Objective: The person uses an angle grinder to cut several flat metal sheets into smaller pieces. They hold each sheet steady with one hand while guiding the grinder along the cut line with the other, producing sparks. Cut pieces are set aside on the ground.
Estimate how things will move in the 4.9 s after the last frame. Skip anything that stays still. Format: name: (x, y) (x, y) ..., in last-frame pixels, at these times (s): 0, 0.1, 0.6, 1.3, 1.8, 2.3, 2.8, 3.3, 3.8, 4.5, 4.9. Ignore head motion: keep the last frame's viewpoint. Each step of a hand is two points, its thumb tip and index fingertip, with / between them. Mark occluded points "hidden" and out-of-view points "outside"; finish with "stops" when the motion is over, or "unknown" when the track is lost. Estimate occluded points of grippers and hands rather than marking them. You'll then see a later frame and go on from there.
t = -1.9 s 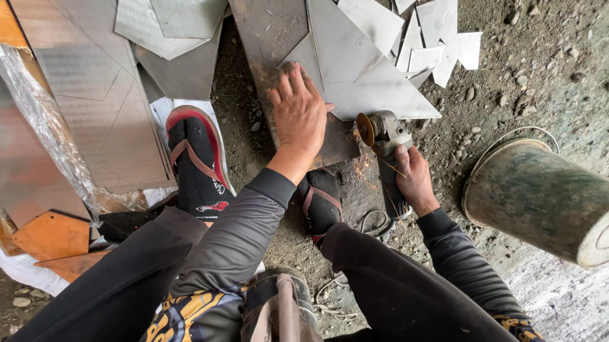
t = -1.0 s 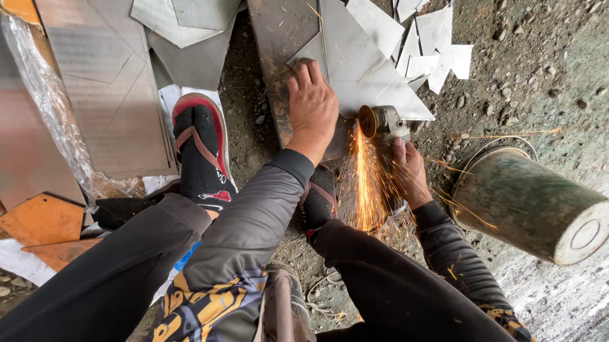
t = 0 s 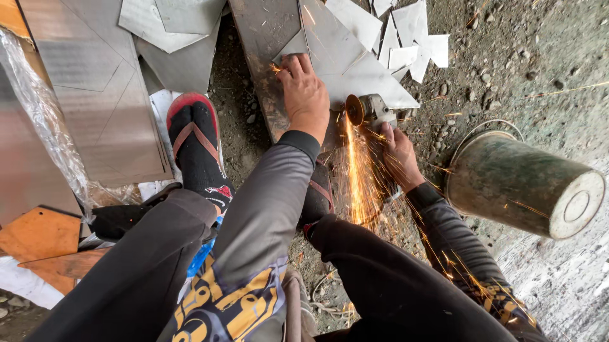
angle grinder: (381, 139) (381, 140) (381, 138) (381, 131) (381, 125) (380, 120) (381, 116) (381, 112) (382, 120) (384, 141) (384, 146)
right hand: (386, 126)/(381, 136) (385, 126)/(378, 130) (387, 122)/(380, 130) (386, 115)/(383, 127) (386, 110)/(380, 117) (387, 103)/(383, 115) (388, 101)/(382, 111) (387, 96)/(382, 105) (388, 104)/(382, 115) (390, 125)/(388, 142) (391, 127)/(389, 145)

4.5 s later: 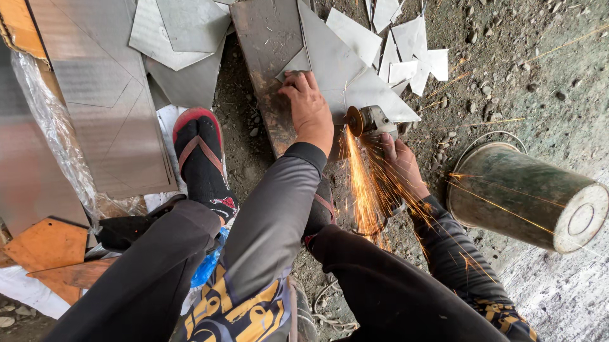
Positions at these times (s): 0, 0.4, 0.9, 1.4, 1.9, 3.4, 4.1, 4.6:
angle grinder: (382, 152) (382, 157) (382, 149) (383, 148) (382, 147) (381, 143) stops
right hand: (386, 136)/(386, 153) (388, 138)/(387, 155) (386, 133)/(380, 142) (385, 132)/(382, 142) (387, 132)/(380, 140) (385, 126)/(382, 140) (385, 126)/(381, 135) (383, 123)/(378, 132)

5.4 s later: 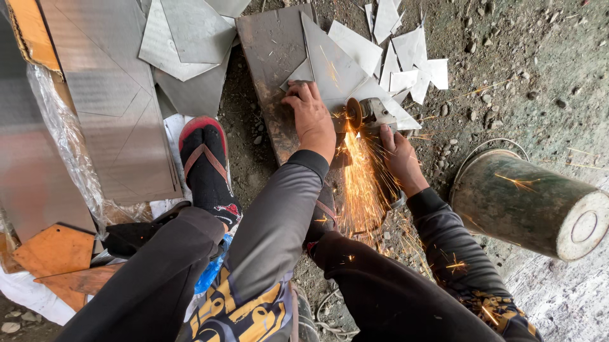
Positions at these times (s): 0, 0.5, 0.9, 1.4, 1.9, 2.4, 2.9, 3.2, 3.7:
angle grinder: (381, 143) (378, 143) (378, 144) (378, 144) (377, 142) (384, 159) (404, 212) (395, 225) (380, 224)
triangular metal sheet piece: (379, 97) (379, 97) (379, 97) (379, 97) (379, 97) (379, 97) (379, 97) (379, 97) (352, 117)
left hand: (318, 110)/(298, 91) (316, 110)/(298, 91) (316, 110)/(297, 90) (317, 109)/(298, 89) (317, 109)/(300, 91) (316, 110)/(299, 96) (331, 128)/(302, 107) (355, 131)/(345, 97) (371, 124)/(373, 116)
right hand: (385, 127)/(382, 137) (384, 128)/(384, 145) (384, 127)/(385, 143) (383, 126)/(383, 143) (383, 126)/(382, 143) (406, 142)/(383, 151) (429, 199)/(402, 205) (420, 215)/(389, 216) (403, 212)/(372, 209)

